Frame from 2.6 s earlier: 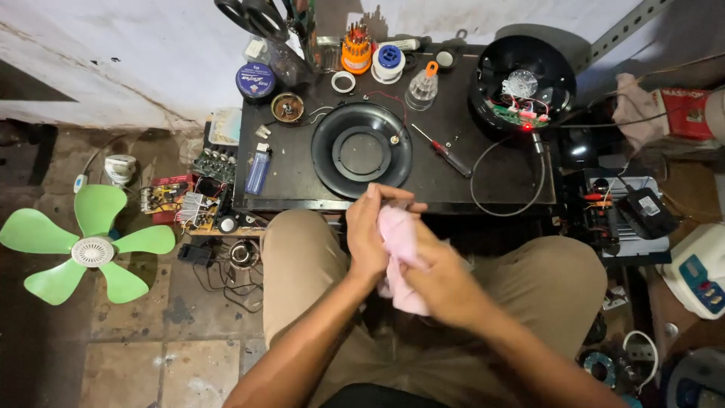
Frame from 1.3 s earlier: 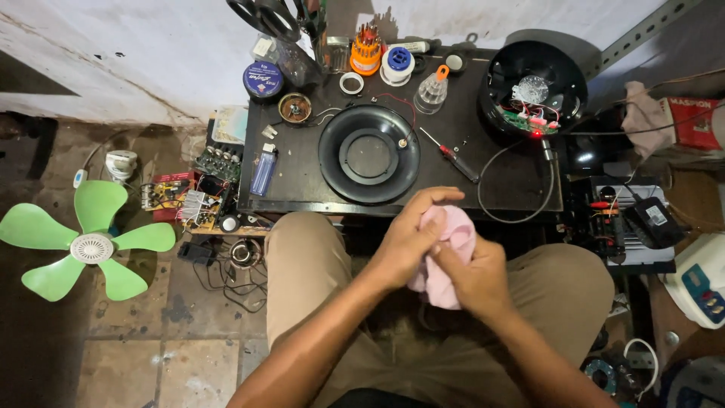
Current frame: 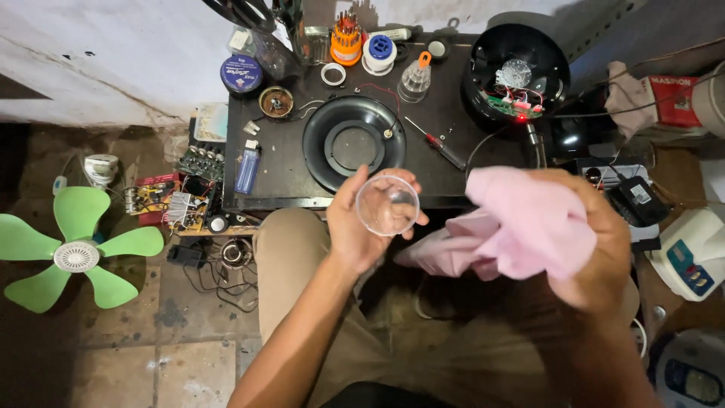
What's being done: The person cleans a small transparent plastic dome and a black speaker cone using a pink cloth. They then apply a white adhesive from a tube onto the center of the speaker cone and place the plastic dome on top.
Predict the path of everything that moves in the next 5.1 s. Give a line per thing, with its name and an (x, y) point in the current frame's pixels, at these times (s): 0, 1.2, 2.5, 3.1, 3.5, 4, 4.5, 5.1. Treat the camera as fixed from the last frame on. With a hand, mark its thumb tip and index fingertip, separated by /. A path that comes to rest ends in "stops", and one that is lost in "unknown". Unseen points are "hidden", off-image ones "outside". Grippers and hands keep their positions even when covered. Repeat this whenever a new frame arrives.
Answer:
transparent plastic dome: (386, 205) (417, 222) (413, 218) (444, 247) (446, 252) (443, 242) (436, 223) (375, 196)
large bright pink cloth: (515, 227) (438, 210) (507, 242) (494, 265) hidden hidden hidden hidden
left hand: (368, 169)/(414, 181) (406, 212)/(412, 152) (406, 190)/(406, 188) (445, 221)/(441, 216) (450, 221)/(445, 215) (443, 216)/(439, 211) (432, 199)/(429, 198) (360, 171)/(356, 175)
right hand: (535, 230)/(523, 179) (448, 210)/(436, 205) (521, 222)/(533, 185) (524, 276)/(519, 248) (438, 225)/(443, 232) (407, 215)/(414, 219) (400, 228)/(407, 232) (409, 252)/(402, 217)

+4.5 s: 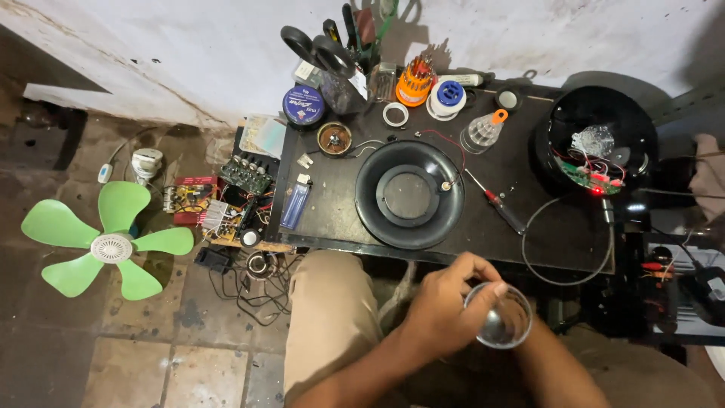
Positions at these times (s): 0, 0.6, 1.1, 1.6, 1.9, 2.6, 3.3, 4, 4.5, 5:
transparent plastic dome: (500, 316) (436, 284) (453, 290) (454, 280) (455, 272) (434, 158) (434, 173) (443, 157) (547, 156) (467, 233)
black speaker cone: (409, 194) (409, 194) (409, 194) (409, 194) (409, 194) (401, 196) (423, 170) (435, 166) (426, 171) (417, 172)
left hand: (498, 288)/(493, 284) (426, 249)/(419, 250) (438, 259)/(429, 258) (438, 249)/(430, 250) (437, 243)/(426, 241) (368, 178)/(354, 170) (365, 162)/(367, 159) (371, 159)/(378, 159) (354, 164)/(367, 166) (346, 163)/(358, 164)
right hand: (439, 281)/(444, 284) (464, 341)/(463, 304) (449, 314)/(465, 247) (442, 307)/(458, 236) (446, 303)/(453, 226) (423, 193)/(442, 122) (425, 206)/(439, 137) (429, 196)/(453, 126) (551, 184)/(559, 129) (458, 256)/(451, 204)

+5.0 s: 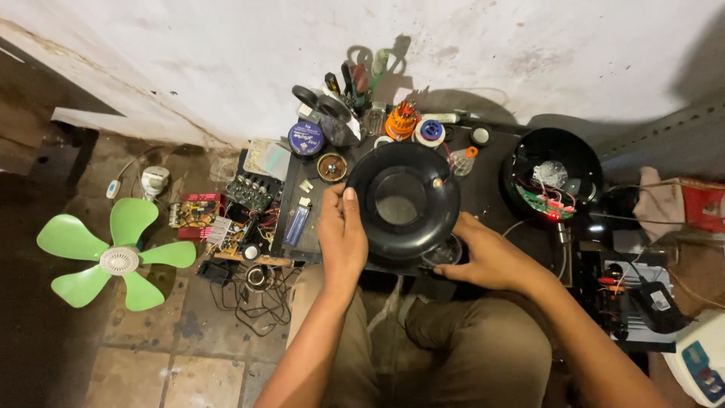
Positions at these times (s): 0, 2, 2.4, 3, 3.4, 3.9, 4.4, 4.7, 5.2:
transparent plastic dome: (442, 252) (420, 222) (420, 222) hidden hidden hidden hidden hidden hidden
black speaker cone: (402, 201) (416, 211) (418, 213) (417, 220) (415, 216) (411, 211) (416, 208) (413, 211) (417, 214)
small pale pink cloth: (659, 204) hidden hidden (408, 215) (388, 214) (414, 235) (406, 253) (411, 263) (414, 263)
left hand: (345, 194)/(354, 194) (363, 195)/(373, 198) (356, 196)/(372, 198) (363, 199)/(380, 206) (358, 198)/(376, 203) (350, 195)/(371, 200) (358, 198)/(378, 198) stops
right hand: (435, 271)/(430, 227) outside unknown

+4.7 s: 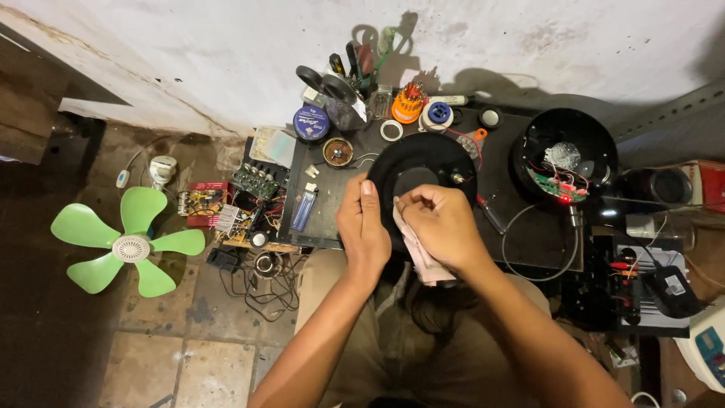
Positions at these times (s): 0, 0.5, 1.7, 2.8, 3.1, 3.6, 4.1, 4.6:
small pale pink cloth: (420, 247) (423, 247) (427, 255) (416, 248) (413, 245) (414, 234) stops
left hand: (360, 184)/(381, 183) (361, 183)/(385, 183) (366, 183)/(386, 185) (358, 184)/(378, 192) (360, 183)/(380, 191) (367, 186)/(386, 187) (373, 187)/(389, 183) (376, 186)/(391, 185)
right hand: (405, 206)/(397, 202) (409, 204)/(398, 201) (412, 223)/(413, 225) (403, 207)/(397, 201) (401, 202)/(395, 196) (408, 190)/(402, 184) (417, 185)/(411, 175) (415, 187)/(408, 180)

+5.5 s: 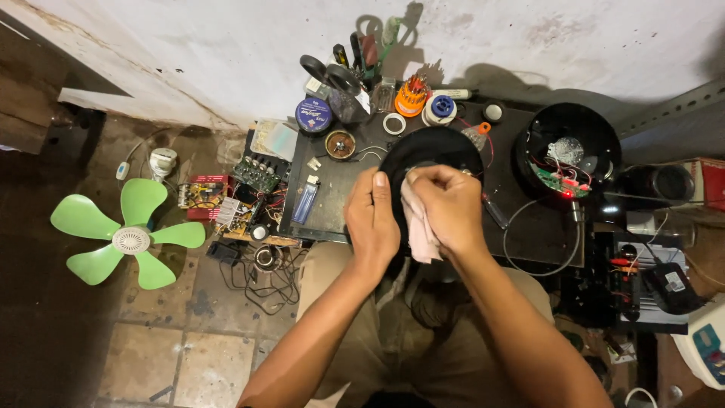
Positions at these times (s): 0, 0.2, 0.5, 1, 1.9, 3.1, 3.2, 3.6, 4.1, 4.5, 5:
small pale pink cloth: (419, 223) (423, 226) (438, 237) (515, 224) (486, 265) (489, 179) (467, 192) (435, 217) (440, 198) (437, 192) (428, 204)
left hand: (374, 174)/(390, 175) (377, 174)/(393, 177) (379, 162)/(392, 172) (381, 158)/(395, 172) (360, 178)/(381, 181) (406, 187)/(400, 191) (412, 183)/(403, 180) (415, 190)/(389, 170) (411, 189)/(398, 183) (413, 193)/(402, 188) (397, 185)/(396, 180)
right hand: (414, 182)/(406, 175) (415, 183)/(408, 175) (410, 200)/(406, 200) (431, 214)/(430, 216) (476, 199)/(469, 214) (500, 173)/(512, 147) (475, 182)/(489, 141) (434, 213)/(435, 210) (448, 180)/(447, 169) (441, 169)/(445, 168) (452, 175)/(450, 167)

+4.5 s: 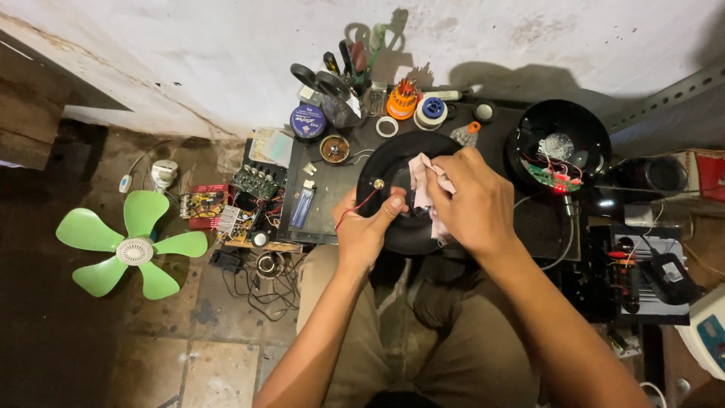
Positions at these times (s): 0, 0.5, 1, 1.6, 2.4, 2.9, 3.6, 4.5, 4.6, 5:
black speaker cone: (415, 192) (418, 182) (422, 186) (420, 183) (422, 185) (430, 186) (429, 184) (426, 193) (426, 195) (429, 202)
small pale pink cloth: (428, 193) (420, 204) (408, 202) (406, 206) (410, 217) (414, 206) (414, 204) (421, 228) (423, 232) (434, 226)
left hand: (404, 194)/(394, 190) (388, 187)/(388, 182) (396, 201)/(386, 184) (391, 193)/(389, 198) (397, 191)/(390, 189) (405, 191)/(400, 197) (402, 191)/(400, 197) (394, 190)/(395, 195) stops
right hand: (431, 170)/(434, 169) (442, 175)/(440, 167) (405, 174)/(405, 168) (394, 177)/(394, 168) (400, 188)/(395, 183) (416, 172)/(412, 167) (416, 168)/(414, 164) (405, 206)/(402, 200) (408, 213)/(403, 206) (448, 230)/(436, 222)

